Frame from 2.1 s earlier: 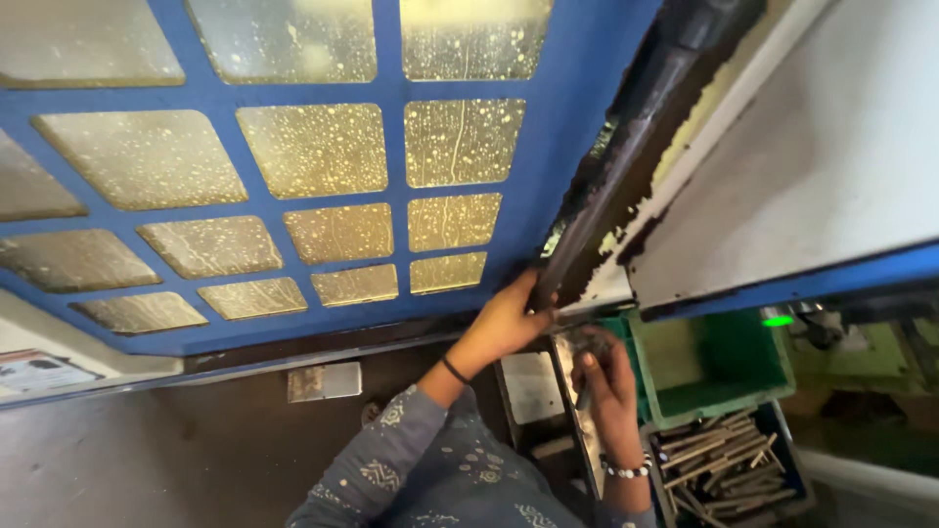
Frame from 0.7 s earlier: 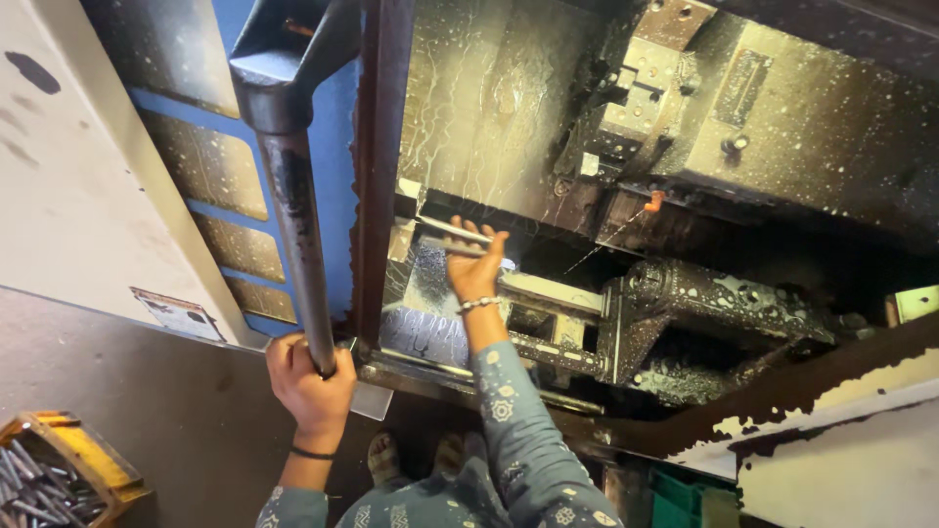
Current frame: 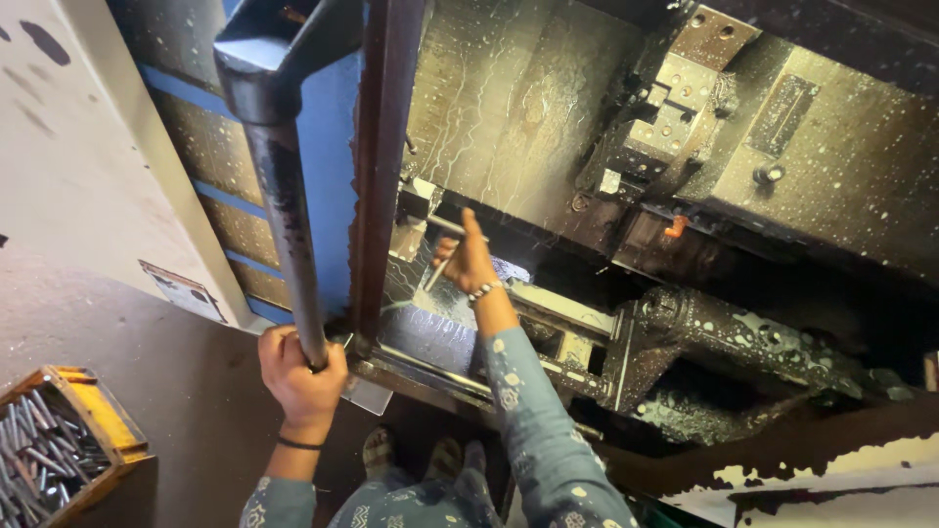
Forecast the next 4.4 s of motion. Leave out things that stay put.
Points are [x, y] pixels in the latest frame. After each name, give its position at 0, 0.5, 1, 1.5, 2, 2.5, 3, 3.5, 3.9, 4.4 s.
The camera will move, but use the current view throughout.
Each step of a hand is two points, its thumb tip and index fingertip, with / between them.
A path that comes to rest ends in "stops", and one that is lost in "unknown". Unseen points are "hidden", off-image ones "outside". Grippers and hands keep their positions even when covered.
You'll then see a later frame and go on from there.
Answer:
blue sliding machine door with windows: [242, 198] [326, 233] [266, 235] [143, 214] [188, 291] [286, 333] [398, 405] stops
metal rod: [445, 224] [479, 242] [434, 244] [349, 238] hidden hidden hidden hidden hidden hidden
metal rod: [437, 273] [467, 276] [436, 279] [470, 465] outside outside outside outside outside outside
left hand: [325, 338]/[308, 337] [381, 357]/[370, 358] [328, 346]/[316, 345] [237, 341]/[227, 348] [208, 311]/[196, 297] [326, 413]/[318, 383] outside/[412, 527] outside outside outside
right hand: [469, 204]/[450, 223] [447, 280]/[495, 246] [412, 282]/[453, 239] [483, 438]/[468, 446] outside outside outside outside outside outside

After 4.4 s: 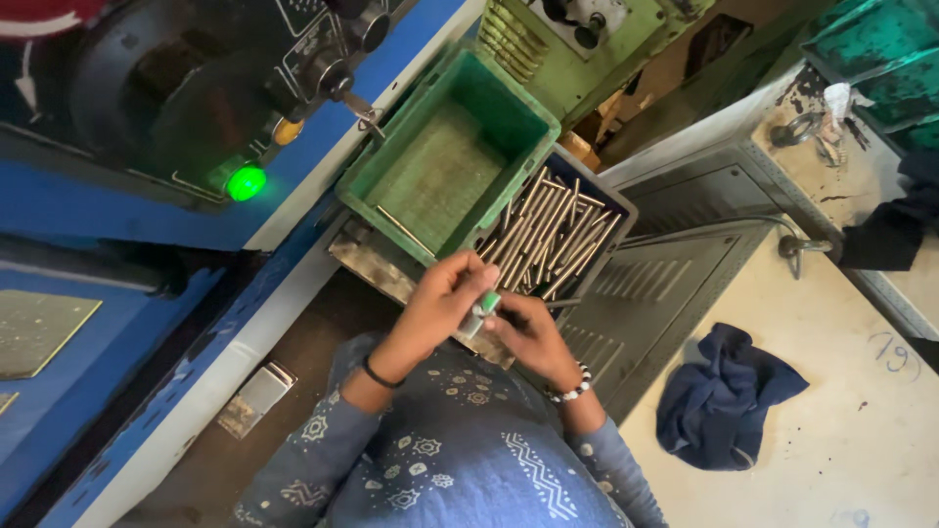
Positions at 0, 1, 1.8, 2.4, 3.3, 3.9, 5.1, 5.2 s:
metal rod: [481, 312] [467, 318] [518, 306] [420, 186] [421, 222] [421, 222] hidden hidden
metal rod: hidden hidden hidden hidden hidden [538, 257] [464, 323] [436, 321]
small flat metal gauge: [478, 314] [462, 322] [385, 305] [355, 341] [398, 330] [423, 323] hidden hidden
left hand: [494, 272]/[486, 290] [471, 282]/[462, 299] [387, 263]/[384, 282] [343, 311]/[349, 324] [389, 317]/[394, 315] [414, 313]/[416, 306] [399, 322]/[401, 310] [378, 351]/[381, 336]
right hand: [488, 323]/[486, 308] [463, 333]/[471, 317] [535, 273]/[510, 267] [411, 178]/[413, 171] [497, 269]/[535, 206] [521, 265]/[540, 235] [448, 316]/[452, 311] [426, 323]/[431, 316]

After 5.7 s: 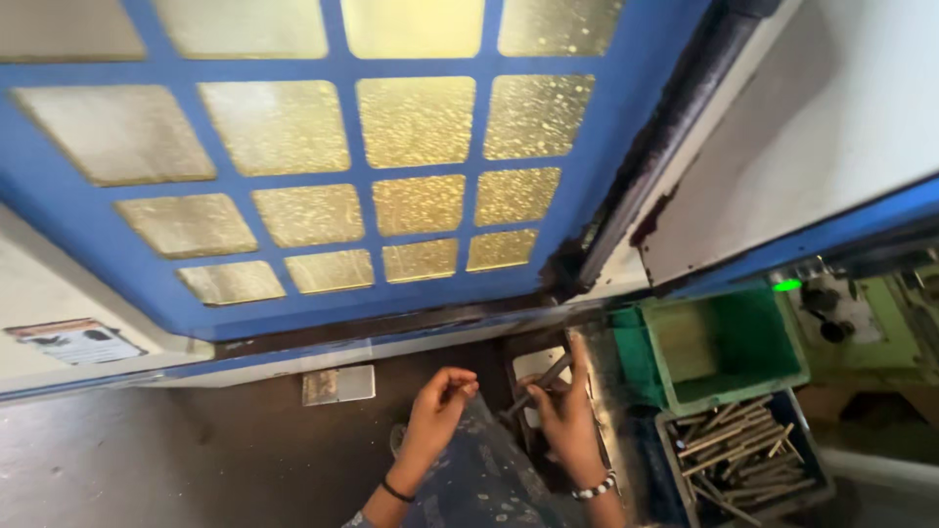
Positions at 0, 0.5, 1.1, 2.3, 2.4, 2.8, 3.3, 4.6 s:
metal rod: [540, 384] [586, 297] [581, 264] [543, 313] [541, 316] [547, 313] [569, 255] [573, 261]
left hand: [468, 388]/[471, 380] [451, 369]/[455, 363] [503, 312]/[502, 292] [487, 344]/[487, 282] [487, 346]/[485, 290] [485, 347]/[481, 301] [473, 327]/[467, 297] [478, 315]/[470, 289]
right hand: [534, 391]/[569, 347] [582, 302]/[622, 254] [574, 279]/[595, 224] [544, 310]/[574, 265] [541, 314]/[572, 269] [540, 321]/[562, 268] [561, 264]/[588, 214] [570, 261]/[598, 212]

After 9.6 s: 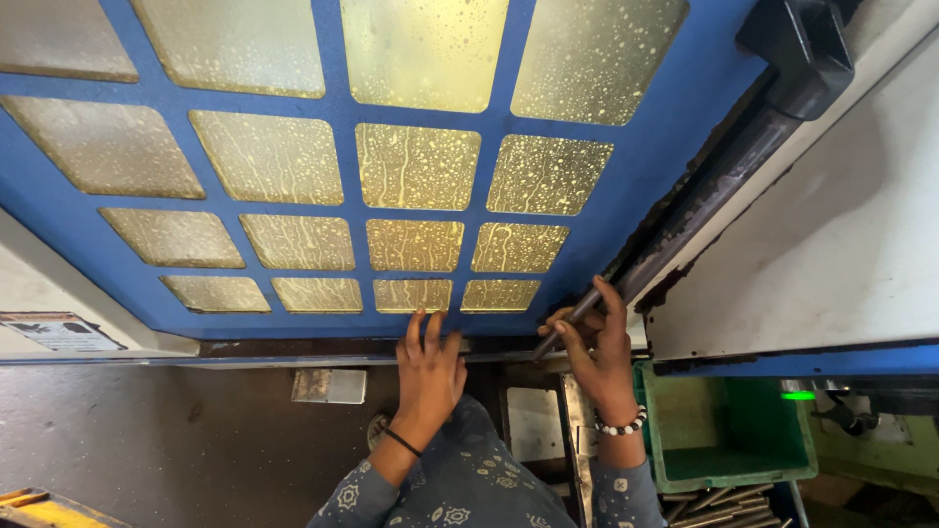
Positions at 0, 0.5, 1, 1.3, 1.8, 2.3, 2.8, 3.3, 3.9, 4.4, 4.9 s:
metal rod: [566, 323] [566, 323] [565, 323] [563, 324] [563, 324] [565, 326] [565, 324] [563, 323] [559, 332] [526, 373] [523, 388]
left hand: [461, 360]/[456, 333] [461, 359]/[456, 333] [461, 359]/[456, 331] [460, 359]/[456, 331] [459, 360]/[454, 332] [461, 361]/[456, 332] [461, 359]/[456, 332] [461, 358]/[456, 331] [470, 371]/[465, 350] [486, 432]/[482, 409] [479, 436]/[471, 420]
right hand: [559, 325]/[594, 277] [559, 326]/[593, 278] [557, 327]/[591, 278] [557, 326]/[591, 279] [556, 326]/[590, 280] [557, 326]/[592, 278] [557, 325]/[592, 277] [558, 325]/[590, 278] [551, 335]/[583, 288] [524, 375]/[559, 322] [524, 385]/[568, 336]

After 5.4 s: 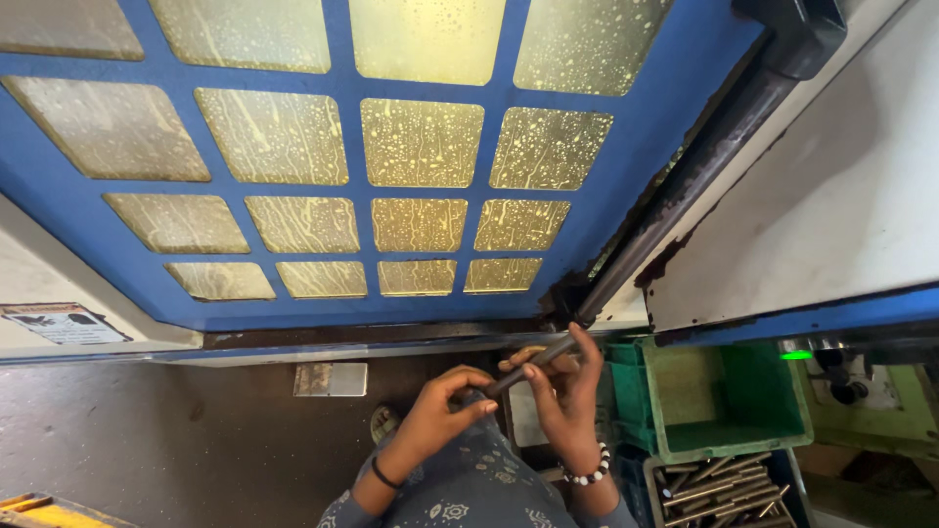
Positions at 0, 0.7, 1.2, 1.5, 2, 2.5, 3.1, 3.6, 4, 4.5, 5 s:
metal rod: [528, 367] [520, 374] [521, 369] [519, 370] [512, 369] [522, 367] [538, 366] [524, 375] [519, 379] [519, 382] [516, 387]
left hand: [492, 408]/[491, 388] [486, 403]/[484, 400] [485, 399]/[485, 380] [490, 406]/[492, 384] [492, 404]/[493, 381] [496, 405]/[487, 389] [500, 417]/[494, 401] [484, 425]/[484, 411] [478, 431]/[477, 415] stops
right hand: [527, 369]/[569, 325] [516, 379]/[552, 335] [517, 375]/[553, 332] [517, 376]/[550, 330] [509, 377]/[536, 331] [521, 374]/[555, 325] [540, 361]/[581, 315] [529, 369]/[569, 323] [524, 371]/[559, 323] [526, 372]/[557, 328] [528, 375]/[547, 339]

